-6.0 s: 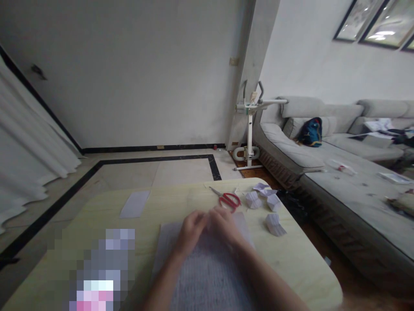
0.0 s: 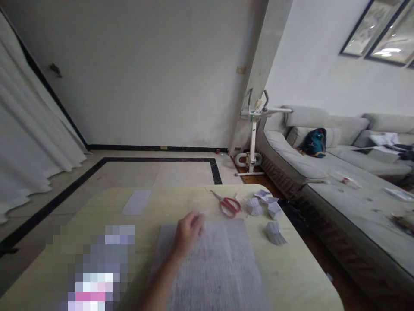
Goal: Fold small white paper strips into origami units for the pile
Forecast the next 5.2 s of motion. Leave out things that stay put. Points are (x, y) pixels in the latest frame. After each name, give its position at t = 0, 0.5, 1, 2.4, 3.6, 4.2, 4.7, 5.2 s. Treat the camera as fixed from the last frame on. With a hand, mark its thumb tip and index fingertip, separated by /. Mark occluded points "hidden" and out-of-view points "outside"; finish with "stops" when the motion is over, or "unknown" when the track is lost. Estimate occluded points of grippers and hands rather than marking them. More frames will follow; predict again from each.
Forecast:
small white paper strip: (201, 218) (201, 217) (204, 220) (210, 218) (209, 218) (209, 219) (209, 215) (206, 215)
left hand: (204, 215)/(202, 227) (203, 215)/(202, 226) (203, 214)/(203, 227) (208, 219)/(209, 222) (208, 216)/(209, 218) (208, 217)/(209, 225) (206, 215)/(207, 223) (207, 220)/(208, 208)

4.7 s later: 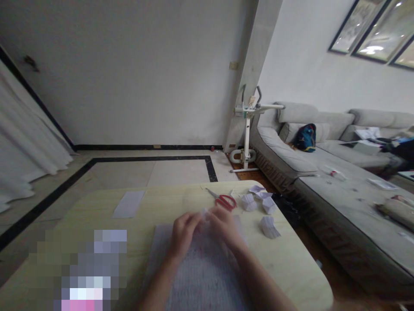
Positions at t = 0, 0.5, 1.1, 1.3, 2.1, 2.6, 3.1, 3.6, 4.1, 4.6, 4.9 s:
left hand: (201, 214)/(203, 222) (202, 219)/(203, 207) (202, 218)/(205, 209) (200, 219)/(204, 209) (202, 214)/(200, 209) (206, 217)/(206, 215) (207, 220)/(208, 225) (207, 220)/(208, 225) (208, 222)/(205, 231) (203, 217)/(202, 224) (202, 216)/(202, 224)
right hand: (207, 212)/(207, 217) (205, 217)/(206, 216) (209, 214)/(207, 211) (208, 219)/(205, 211) (211, 216)/(207, 211) (209, 212)/(210, 217) (207, 213)/(207, 219) (208, 214)/(208, 218) (208, 213)/(208, 220) (207, 214)/(208, 222) (202, 218)/(205, 226)

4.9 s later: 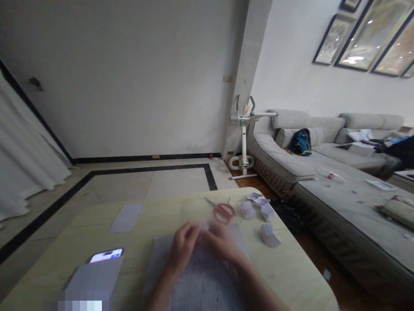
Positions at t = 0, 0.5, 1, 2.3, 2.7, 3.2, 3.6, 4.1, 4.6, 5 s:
left hand: (201, 227)/(200, 235) (201, 228)/(200, 233) (202, 226)/(204, 230) (200, 225)/(201, 228) (193, 220)/(195, 223) (197, 223)/(198, 222) (195, 221)/(195, 224) (201, 226)/(200, 230) (199, 225)/(199, 230) (200, 227)/(198, 236)
right hand: (201, 229)/(203, 237) (200, 233)/(203, 241) (205, 226)/(207, 232) (205, 224)/(206, 229) (209, 221)/(210, 226) (209, 222)/(211, 227) (207, 222)/(208, 226) (205, 225)/(204, 227) (201, 230)/(202, 234) (205, 226)/(206, 231)

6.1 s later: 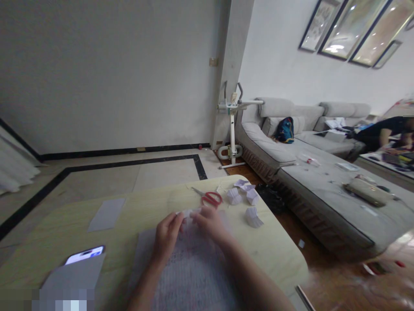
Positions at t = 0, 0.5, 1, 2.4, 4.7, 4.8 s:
small white paper strip: (187, 215) (187, 215) (184, 216) (190, 214) (192, 209) (193, 209)
left hand: (184, 215)/(185, 225) (189, 216)/(188, 225) (184, 212)/(189, 219) (190, 217)/(188, 209) (188, 216)/(190, 211) (189, 217)/(191, 211)
right hand: (191, 214)/(193, 222) (194, 213)/(193, 218) (193, 216)/(187, 215) (194, 215)/(191, 214) (194, 211)/(188, 214) (193, 211)/(187, 213)

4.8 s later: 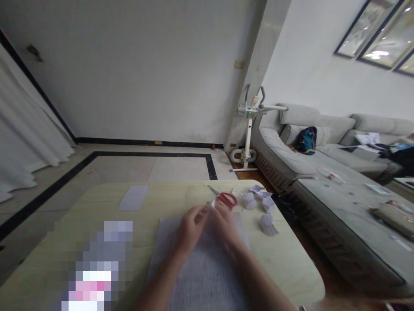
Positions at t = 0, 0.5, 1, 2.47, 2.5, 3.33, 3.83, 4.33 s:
right hand: (212, 207)/(206, 209) (212, 208)/(214, 205) (211, 211)/(207, 207) (213, 213)/(211, 214) (212, 213)/(211, 214) (212, 215)/(208, 210) (212, 213)/(209, 208) (242, 200)/(237, 196)

